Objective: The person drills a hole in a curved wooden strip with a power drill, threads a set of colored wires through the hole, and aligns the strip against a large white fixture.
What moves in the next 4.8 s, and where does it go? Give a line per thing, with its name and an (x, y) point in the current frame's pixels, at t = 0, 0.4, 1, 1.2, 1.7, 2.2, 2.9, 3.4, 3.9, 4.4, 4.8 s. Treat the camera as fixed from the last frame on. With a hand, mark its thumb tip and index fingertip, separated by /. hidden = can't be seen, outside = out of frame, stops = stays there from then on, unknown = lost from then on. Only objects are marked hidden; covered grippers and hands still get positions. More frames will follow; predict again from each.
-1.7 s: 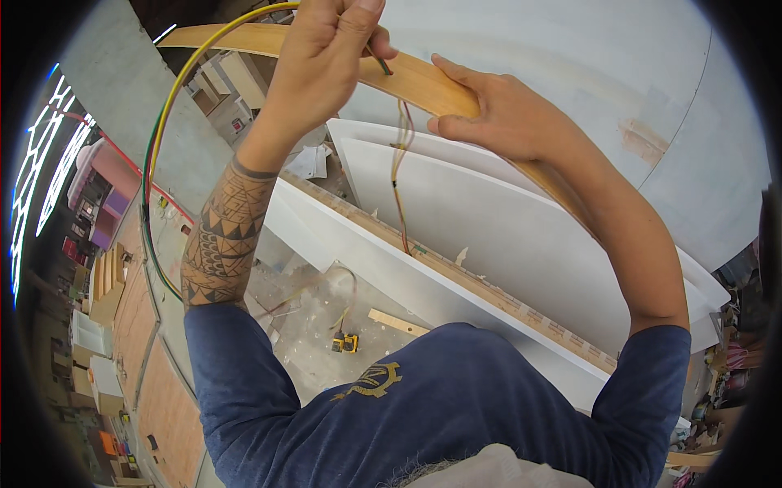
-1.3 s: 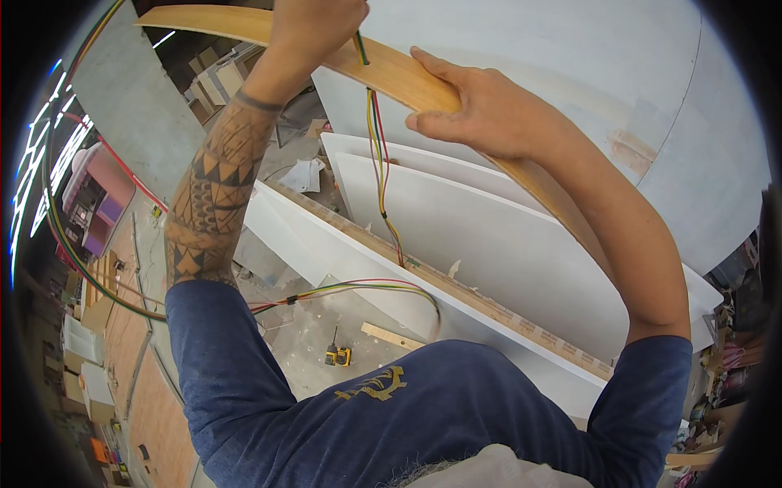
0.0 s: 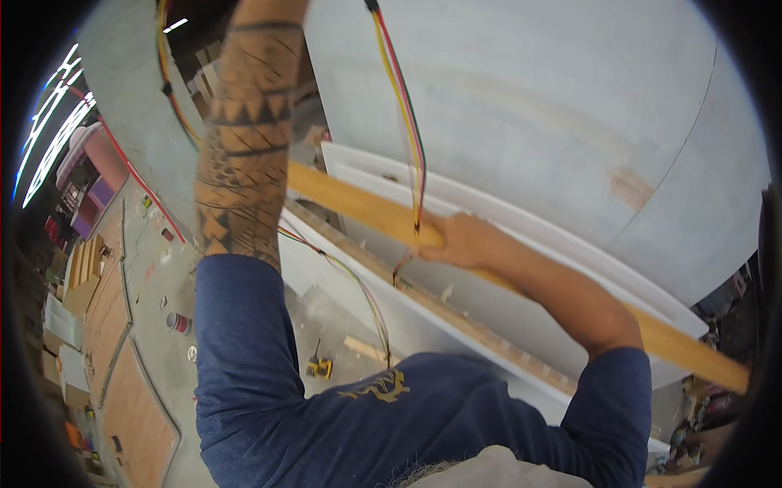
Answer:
curved wooden strip: (403, 224) (406, 258) (398, 272) (398, 272) (398, 284) (390, 283) (387, 283) (392, 281) (390, 282) (395, 287) (415, 293)
bundle of colored wires: (385, 49) (347, 143) (252, 132) (255, 130) (249, 236) (350, 310) (373, 335) (331, 319) (352, 324) (343, 332) (345, 345)
right hand: (416, 260)/(416, 216) (399, 276)/(405, 238) (391, 285)/(400, 252) (389, 283)/(401, 253) (394, 297)/(402, 268) (394, 296)/(401, 267) (392, 303)/(403, 277) (391, 301)/(404, 276) (391, 304)/(403, 279) (395, 306)/(403, 282) (408, 301)/(414, 274)

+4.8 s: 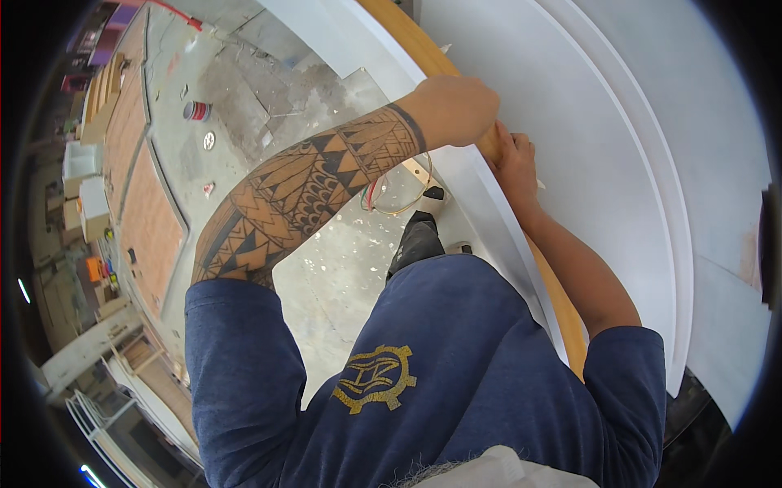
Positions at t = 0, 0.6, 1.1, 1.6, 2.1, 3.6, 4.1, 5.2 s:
curved wooden strip: (491, 146) (480, 129) (467, 123) (467, 136) (459, 120) stops
bundle of colored wires: (370, 198) (371, 182) (442, 145) (459, 166) stops
left hand: (474, 121)/(467, 119) (470, 126)/(454, 126) (456, 132)/(451, 125) (441, 108)/(456, 94) (444, 111)/(463, 99) (443, 106)/(454, 101) stops
right hand: (477, 152)/(500, 122) (469, 152)/(478, 120) (462, 153)/(473, 124) (475, 160)/(489, 136) (455, 149)/(457, 144) stops

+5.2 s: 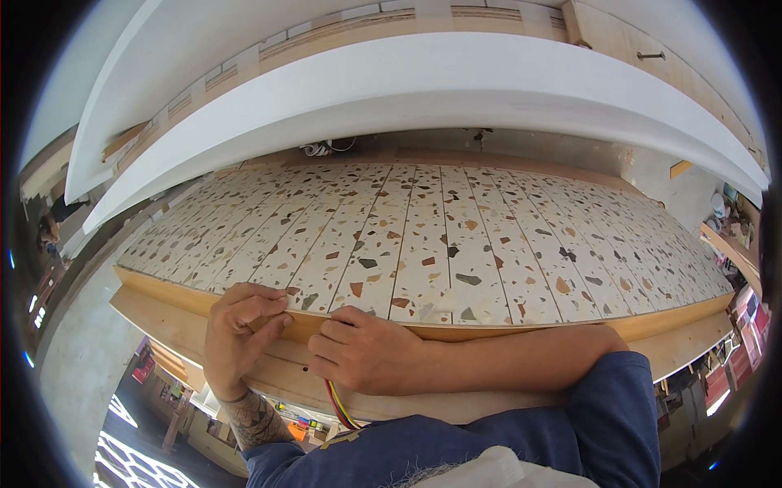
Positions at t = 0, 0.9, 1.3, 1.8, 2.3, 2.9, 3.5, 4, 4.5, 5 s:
curved wooden strip: (308, 327) (307, 316) (283, 303) (249, 301) (353, 309) (342, 311) (341, 310) (351, 308) (343, 310) (341, 312)
bundle of colored wires: (338, 405) (338, 405) (398, 422) (403, 342) (345, 365) (348, 378) (323, 383) (352, 335) (376, 355) (384, 363)
left hand: (286, 322)/(283, 305) (274, 294)/(272, 279) (372, 428)/(319, 393) (336, 341)/(312, 318) (317, 312)/(312, 316) (320, 364)/(291, 355) (294, 344)/(292, 335) (321, 310)/(303, 305) (350, 376)/(295, 353) (379, 397)/(318, 361)
right hand: (334, 368)/(334, 361) (351, 332)/(332, 337) (345, 312)/(333, 311) (335, 305)/(312, 291) (382, 325)/(370, 269) stops

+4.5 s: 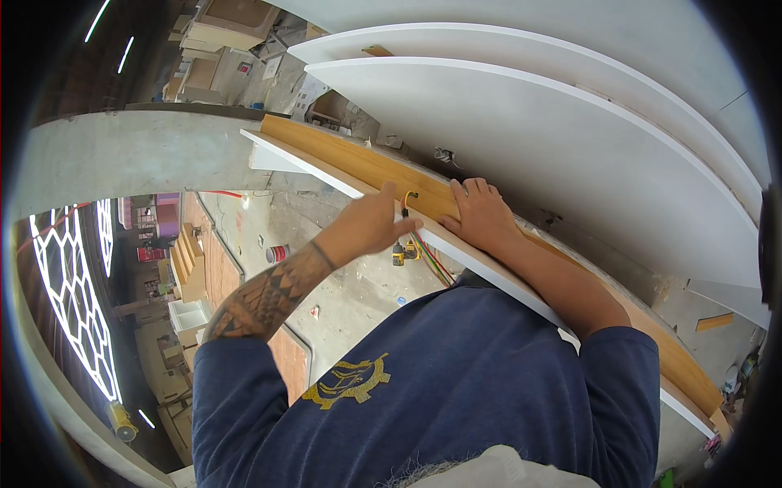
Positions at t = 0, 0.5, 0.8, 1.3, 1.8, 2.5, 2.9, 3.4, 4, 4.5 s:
bundle of colored wires: (423, 249) (426, 252) (334, 281) (324, 258) (330, 264) (379, 258) (399, 252) (396, 253) (398, 255) (404, 250)
left hand: (409, 227)/(389, 193) (423, 237)/(395, 211) (364, 213)/(373, 195) (382, 190)/(390, 186) (390, 198)/(389, 198) (403, 199)/(397, 195) (406, 195)/(402, 193) (396, 200)/(388, 198) (401, 200)/(392, 198) (413, 204)/(399, 202)

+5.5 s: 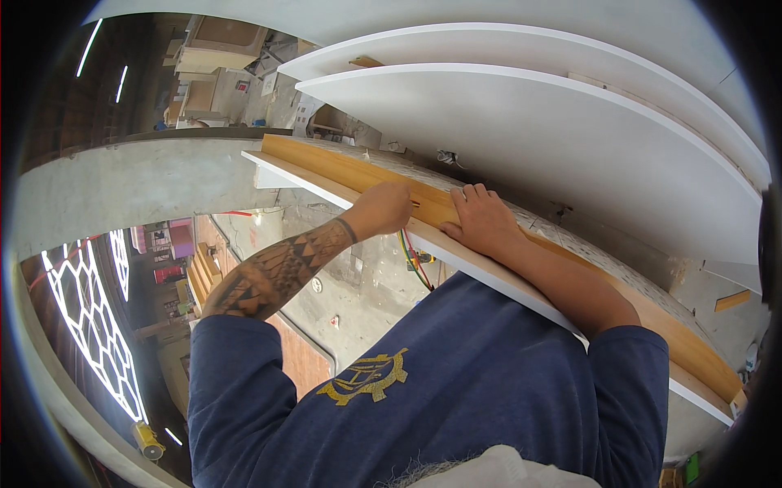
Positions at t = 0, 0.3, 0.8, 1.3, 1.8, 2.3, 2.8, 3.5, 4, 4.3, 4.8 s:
curved wooden strip: (433, 204) (434, 209) (436, 206) (436, 202) (396, 190) (399, 192) (409, 189) (552, 275) (690, 336) (708, 334) (712, 378)
bundle of colored wires: (415, 261) (424, 256) (425, 256) (439, 266) (358, 250) (357, 242) (407, 275) (447, 303) (447, 303) hidden hidden
left hand: (409, 204)/(401, 205) (411, 204)/(402, 203) (420, 199)/(407, 202) (458, 277)/(455, 263) (377, 251)/(374, 236) (370, 243)/(373, 224) (421, 230)/(411, 216) (553, 257)/(563, 234) (719, 354)/(725, 339) (734, 361)/(741, 346) (729, 368)/(735, 358)
right hand: (445, 228)/(460, 195) (444, 230)/(458, 198) (445, 227)/(459, 196) (453, 214)/(456, 181) (416, 200)/(409, 196) (417, 207)/(418, 201) (420, 213)/(418, 205) (653, 297)/(665, 276) (659, 443)/(666, 438) (673, 441)/(679, 438) (713, 401)/(725, 396)

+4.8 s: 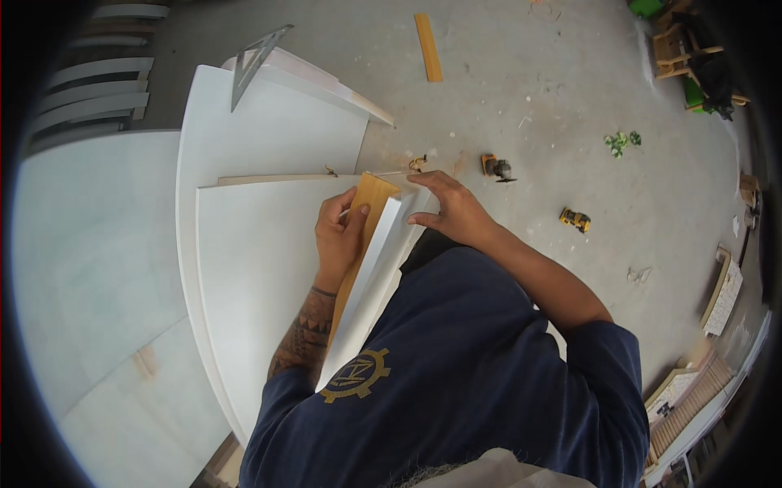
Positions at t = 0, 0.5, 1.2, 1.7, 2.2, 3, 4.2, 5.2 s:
curved wooden strip: (342, 299) (348, 317) (358, 321) (352, 321) (342, 329) (351, 314) (297, 425) (296, 433)
left hand: (366, 207)/(358, 190) (363, 213)/(356, 196) (370, 216)/(362, 198) (366, 215)/(361, 198) (372, 205)/(378, 178) (372, 202)/(366, 162) (277, 415)/(270, 413) (301, 426)/(295, 424)
right hand: (415, 218)/(414, 175) (410, 218)/(398, 193) (420, 216)/(408, 198) (415, 215)/(409, 197) (415, 212)/(405, 193) (420, 206)/(398, 186) (254, 273)/(238, 262) (319, 391)/(302, 382)

